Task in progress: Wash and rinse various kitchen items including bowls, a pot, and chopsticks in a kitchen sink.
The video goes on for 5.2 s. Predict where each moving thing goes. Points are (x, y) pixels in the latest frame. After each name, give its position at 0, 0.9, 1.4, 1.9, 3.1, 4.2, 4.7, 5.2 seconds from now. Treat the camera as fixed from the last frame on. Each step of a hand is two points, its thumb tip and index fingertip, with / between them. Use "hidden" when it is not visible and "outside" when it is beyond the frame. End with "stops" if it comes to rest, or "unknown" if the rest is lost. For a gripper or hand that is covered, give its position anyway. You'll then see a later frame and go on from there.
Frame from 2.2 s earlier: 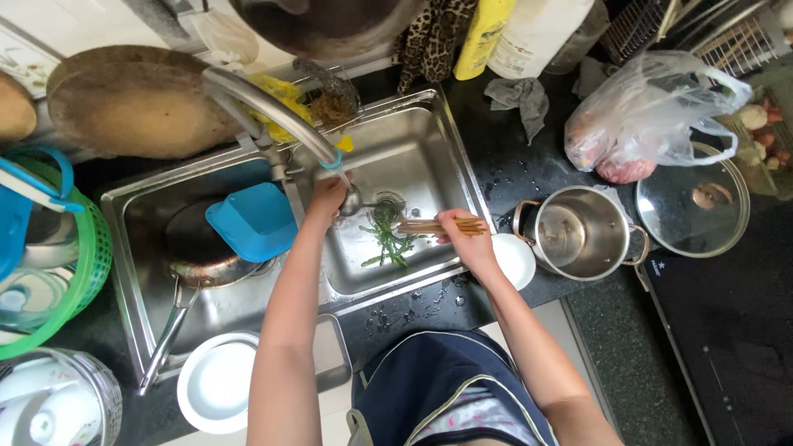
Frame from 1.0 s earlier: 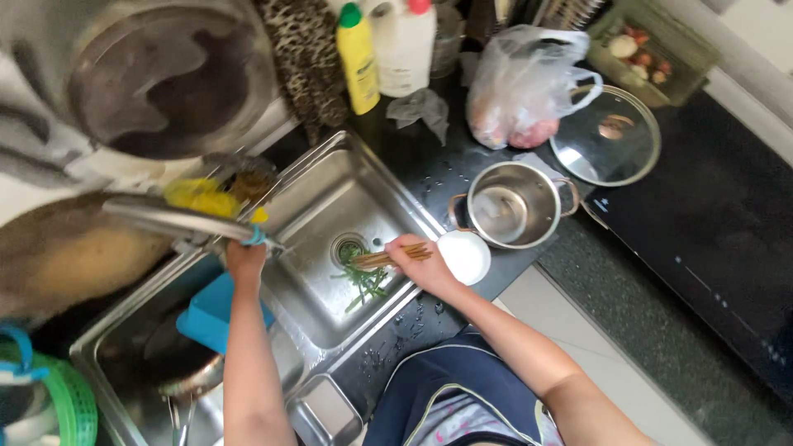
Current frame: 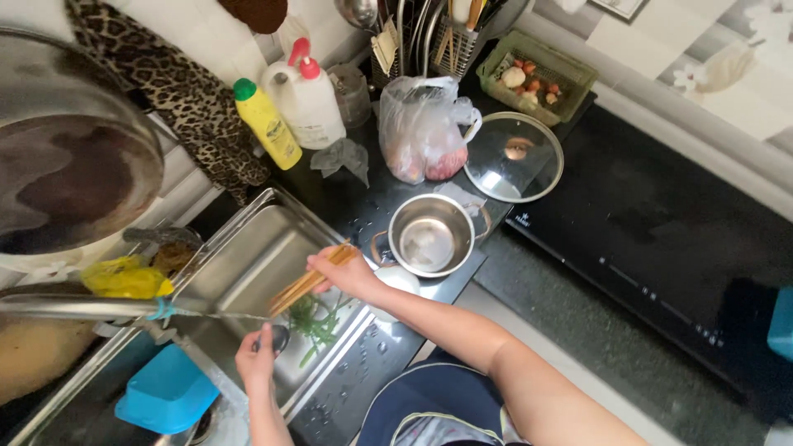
bunch of wooden chopsticks: (312, 280) outside outside outside outside outside hidden hidden
metal spoon: (276, 337) (327, 325) (329, 326) (331, 325) (405, 76) outside hidden hidden
left hand: (267, 326)/(271, 333) (315, 323)/(315, 327) (318, 323)/(319, 328) (322, 321)/(321, 326) (308, 280)/(285, 271) (348, 318)/(338, 312) (355, 316)/(345, 312) (386, 293)/(373, 295)
right hand: (312, 263)/(311, 271) outside outside outside (418, 109)/(418, 108) outside unknown

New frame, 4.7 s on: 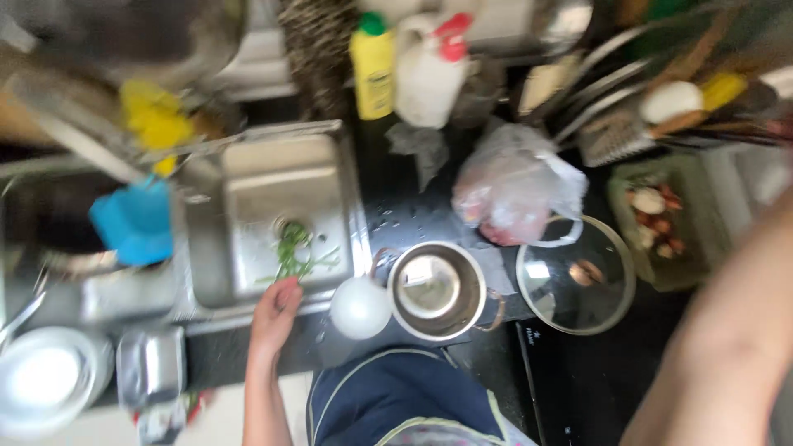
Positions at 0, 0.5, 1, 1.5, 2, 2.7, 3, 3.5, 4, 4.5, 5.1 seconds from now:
white bowl with blue pattern: (361, 308) (357, 297) (300, 266) (249, 241) (198, 253) (28, 349) (59, 294) (110, 280) (146, 291) (153, 299) (154, 298)
white bowl with blue pattern: (43, 375) (43, 375) (43, 375) (43, 375) (40, 364) (30, 379) (43, 367) (86, 311) (145, 284) (158, 288) (160, 288)
left hand: (299, 293)/(295, 280) (340, 296)/(329, 287) (264, 277)/(267, 268) (42, 319)/(25, 301) outside outside outside (40, 324)/(52, 309) (100, 290)/(114, 277) (104, 291)/(113, 275) (91, 285)/(107, 273)

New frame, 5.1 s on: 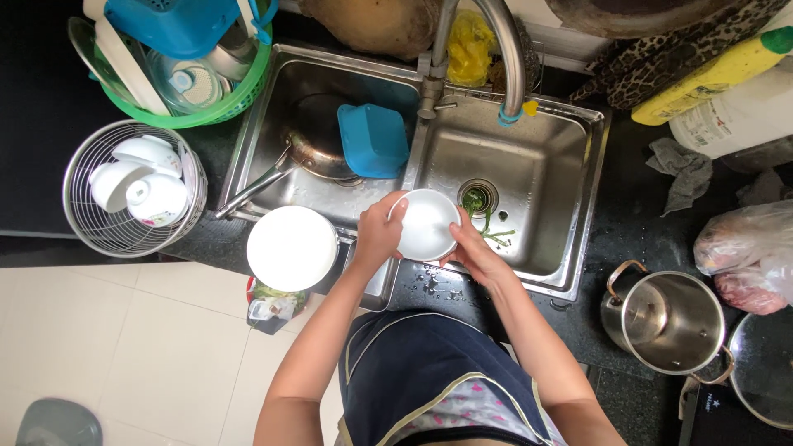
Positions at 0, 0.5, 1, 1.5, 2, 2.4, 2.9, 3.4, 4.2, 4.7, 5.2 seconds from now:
white bowl with blue pattern: (429, 233) (439, 234) (470, 206) (492, 210) (439, 237) hidden hidden hidden hidden hidden hidden
white bowl with blue pattern: (425, 224) (436, 226) (465, 212) (486, 214) (436, 234) (307, 236) (289, 235) (293, 233) (287, 242) (288, 252) (282, 243)
rectangular steel tray: (375, 282) (375, 282) (375, 282) (375, 282) (375, 282) (375, 282) (387, 264) (491, 198) (478, 219) (470, 212) (435, 207)
left hand: (404, 201)/(411, 194) (418, 202)/(421, 184) (464, 212)/(463, 174) (476, 188)/(488, 159) (424, 228)/(422, 203) (291, 243)/(271, 226) (275, 249)/(265, 233) (277, 240)/(270, 230) (270, 251)/(241, 240) (271, 260)/(249, 246) (231, 235)/(231, 224)
right hand: (452, 223)/(442, 208) (457, 232)/(450, 204) (484, 232)/(477, 189) (491, 232)/(496, 208) (447, 243)/(446, 204) (398, 250)/(400, 225) (412, 262)/(409, 245) (520, 222)/(519, 178) (502, 233)/(501, 195) (494, 231)/(495, 194) (462, 222)/(469, 185)

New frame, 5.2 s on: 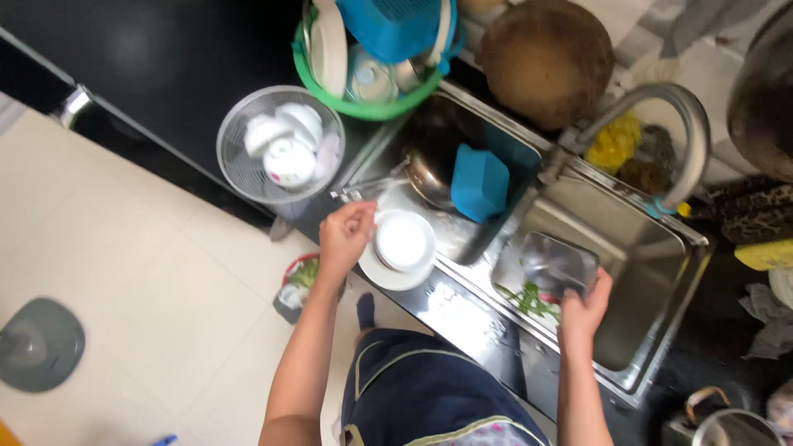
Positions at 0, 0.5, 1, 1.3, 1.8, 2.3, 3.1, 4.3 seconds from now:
rectangular steel tray: (558, 268) (507, 172) (500, 251) (508, 280) (496, 276) (513, 296) (524, 326) (517, 328)
blue plastic tub: (480, 183) (480, 183) (480, 183) (480, 183) (480, 183) (480, 183) (480, 183) (494, 172)
blue plastic colander: (390, 21) (390, 21) (390, 21) outside outside (471, 137) (492, 174) (476, 192)
left hand: (371, 210)/(372, 202) (361, 115)/(367, 106) (401, 61)/(401, 54) (387, 57)/(389, 50) (372, 41)/(377, 36) (421, 151)/(428, 150) (454, 184)/(454, 178) (469, 184)/(482, 175)
right hand: (568, 292)/(590, 262) (517, 203)/(541, 178) (508, 283)/(523, 262) (509, 311)/(524, 294) (500, 305)/(512, 287) (514, 327)/(533, 309) (517, 356)/(538, 342) (509, 357)/(527, 346)

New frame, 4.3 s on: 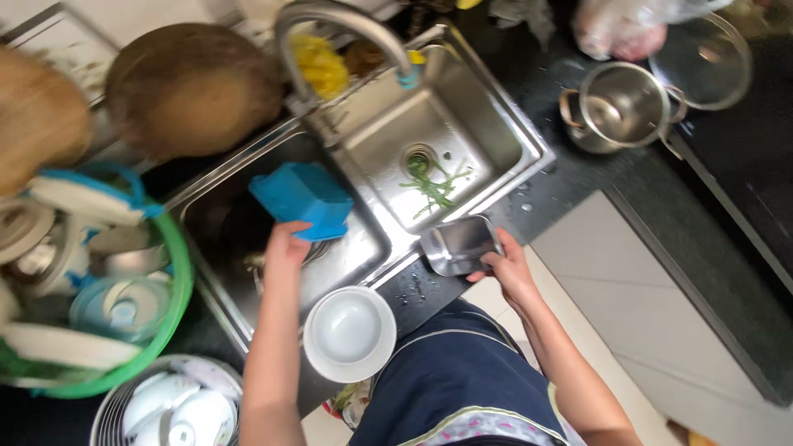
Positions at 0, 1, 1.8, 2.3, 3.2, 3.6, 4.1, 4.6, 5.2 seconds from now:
white bowl with blue pattern: (346, 327) (346, 327) (346, 327) (346, 327) (346, 327) (346, 327) (346, 327) (343, 309) (383, 284)
wide white dish: (349, 334) (349, 334) (349, 334) (349, 334) (349, 334) (349, 334) (349, 334) (340, 330) (380, 301)
rectangular steel tray: (461, 245) (593, 222) (309, 218) (89, 237) (59, 261) (66, 257) stops
blue plastic tub: (301, 197) (416, 207) outside outside outside outside outside outside (262, 444)
blue plastic colander: (317, 223) (417, 214) outside outside outside outside outside outside (269, 444)
left hand: (306, 225)/(301, 207) (382, 282)/(401, 267) outside outside outside outside outside outside outside/(328, 430)
right hand: (484, 259)/(478, 237) (590, 255)/(586, 243) (342, 218)/(326, 204) (164, 230)/(90, 206) (125, 260)/(50, 242) (168, 281)/(126, 268) (351, 285)/(346, 271) (369, 312)/(355, 281) (403, 285)/(386, 263)

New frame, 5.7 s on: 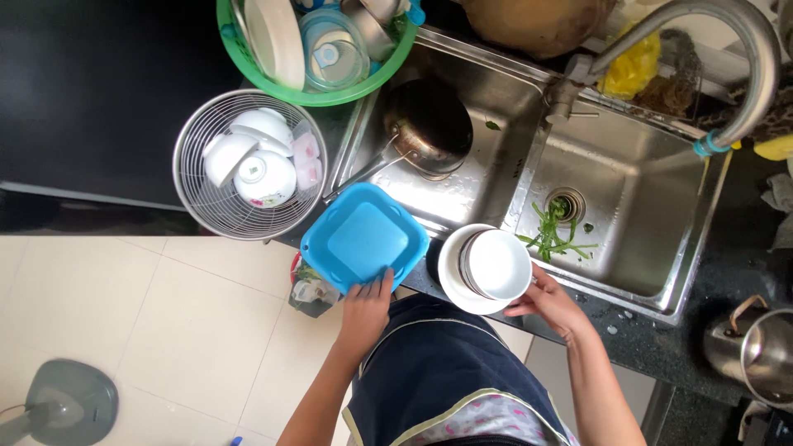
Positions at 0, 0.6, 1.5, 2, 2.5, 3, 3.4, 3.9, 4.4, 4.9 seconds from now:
white bowl with blue pattern: (497, 264) (494, 258) (519, 266) (500, 225) (362, 8) outside outside outside outside outside
left hand: (380, 298)/(388, 271) (405, 286)/(404, 257) (512, 312)/(518, 228) (493, 259)/(484, 175) (359, 201)/(347, 167) (341, 242)/(320, 196) (348, 251)/(320, 202) (348, 252)/(328, 210) (352, 255)/(343, 219) (313, 207)/(312, 188)
right hand: (517, 283)/(512, 261) (487, 300)/(484, 286) (551, 271)/(542, 263) (544, 235)/(528, 222) (393, 12)/(385, 5) outside outside outside outside (286, 31)/(304, 7)

